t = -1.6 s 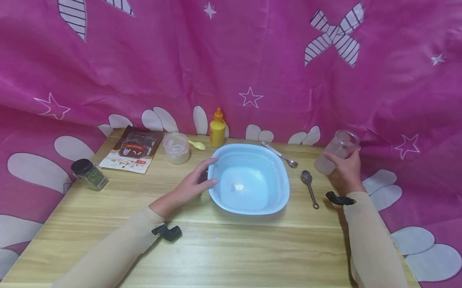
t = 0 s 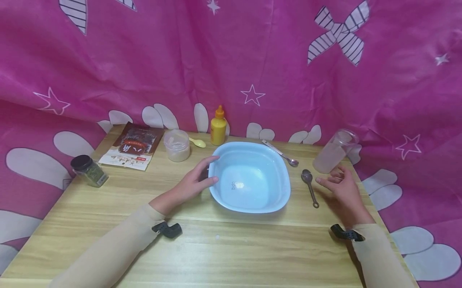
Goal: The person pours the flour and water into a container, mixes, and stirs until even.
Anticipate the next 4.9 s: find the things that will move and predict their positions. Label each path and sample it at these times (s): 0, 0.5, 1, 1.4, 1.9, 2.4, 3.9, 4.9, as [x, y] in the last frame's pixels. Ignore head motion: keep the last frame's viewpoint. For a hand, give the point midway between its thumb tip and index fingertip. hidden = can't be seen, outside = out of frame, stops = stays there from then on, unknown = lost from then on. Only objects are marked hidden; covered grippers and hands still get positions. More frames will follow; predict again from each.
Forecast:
dark metal measuring spoon: [310, 186] [310, 186] [310, 187] [311, 186] [310, 185] [310, 183] [318, 168] [281, 158]
right hand: [325, 171] [311, 183] [307, 196] [308, 201] [309, 200] [311, 192] [327, 164] [285, 150]

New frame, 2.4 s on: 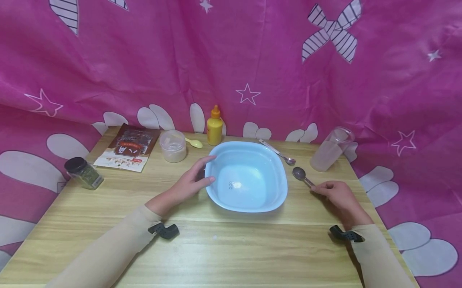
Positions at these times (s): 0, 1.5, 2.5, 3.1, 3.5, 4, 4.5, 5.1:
dark metal measuring spoon: [306, 181] [315, 166] [277, 157] [263, 166] [259, 168] [257, 170] [257, 172] [246, 183]
right hand: [308, 190] [323, 162] [281, 148] [262, 158] [256, 162] [253, 164] [252, 170] [241, 178]

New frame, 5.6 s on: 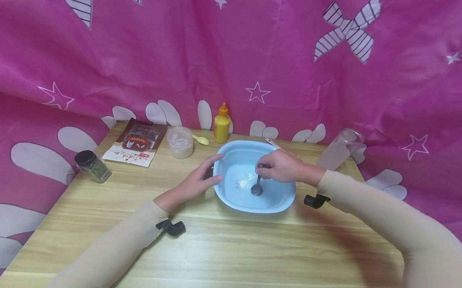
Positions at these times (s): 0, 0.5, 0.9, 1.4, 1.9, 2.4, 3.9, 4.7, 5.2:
dark metal measuring spoon: [258, 181] [259, 160] [250, 173] [253, 168] [251, 175] [255, 165] [252, 169] [256, 166] [251, 178]
right hand: [252, 173] [253, 156] [247, 169] [249, 164] [248, 171] [251, 160] [250, 163] [251, 159] [247, 169]

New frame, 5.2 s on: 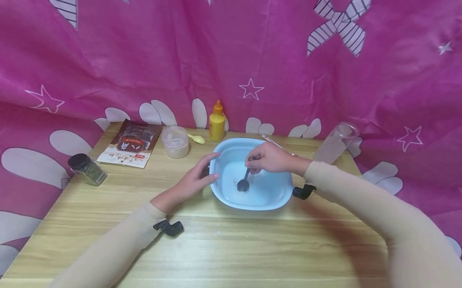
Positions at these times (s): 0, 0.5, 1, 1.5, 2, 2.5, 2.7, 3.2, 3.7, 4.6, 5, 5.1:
dark metal measuring spoon: [247, 175] [239, 174] [234, 171] [246, 163] [256, 169] [264, 165] [258, 172] [264, 164] [260, 174] [263, 158] [254, 169] [251, 177]
right hand: [242, 167] [236, 166] [231, 164] [242, 158] [250, 160] [255, 160] [252, 164] [257, 159] [255, 165] [257, 153] [248, 163] [245, 168]

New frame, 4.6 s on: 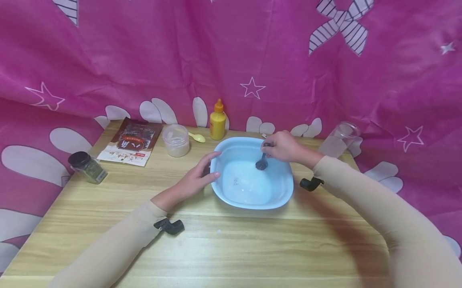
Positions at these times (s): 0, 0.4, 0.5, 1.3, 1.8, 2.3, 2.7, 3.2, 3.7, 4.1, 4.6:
dark metal measuring spoon: [263, 158] [255, 169] [252, 176] [238, 175] [243, 175] [254, 178] [249, 157] [249, 155] [254, 156] [258, 179] [248, 155]
right hand: [258, 152] [248, 162] [245, 167] [237, 167] [240, 166] [246, 166] [246, 150] [245, 149] [248, 152] [248, 170] [243, 150]

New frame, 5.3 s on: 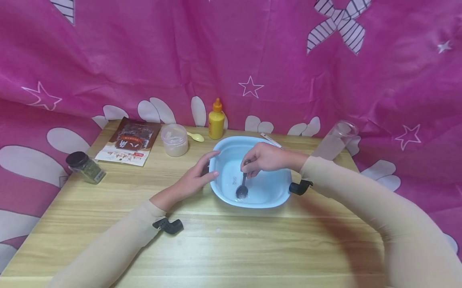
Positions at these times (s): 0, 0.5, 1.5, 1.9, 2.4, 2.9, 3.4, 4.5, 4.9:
dark metal measuring spoon: [244, 181] [238, 163] [246, 172] [240, 168] [238, 166] [239, 163] [249, 174] [258, 155] [253, 160]
right hand: [238, 171] [235, 158] [241, 161] [237, 160] [235, 157] [236, 154] [243, 161] [251, 148] [247, 152]

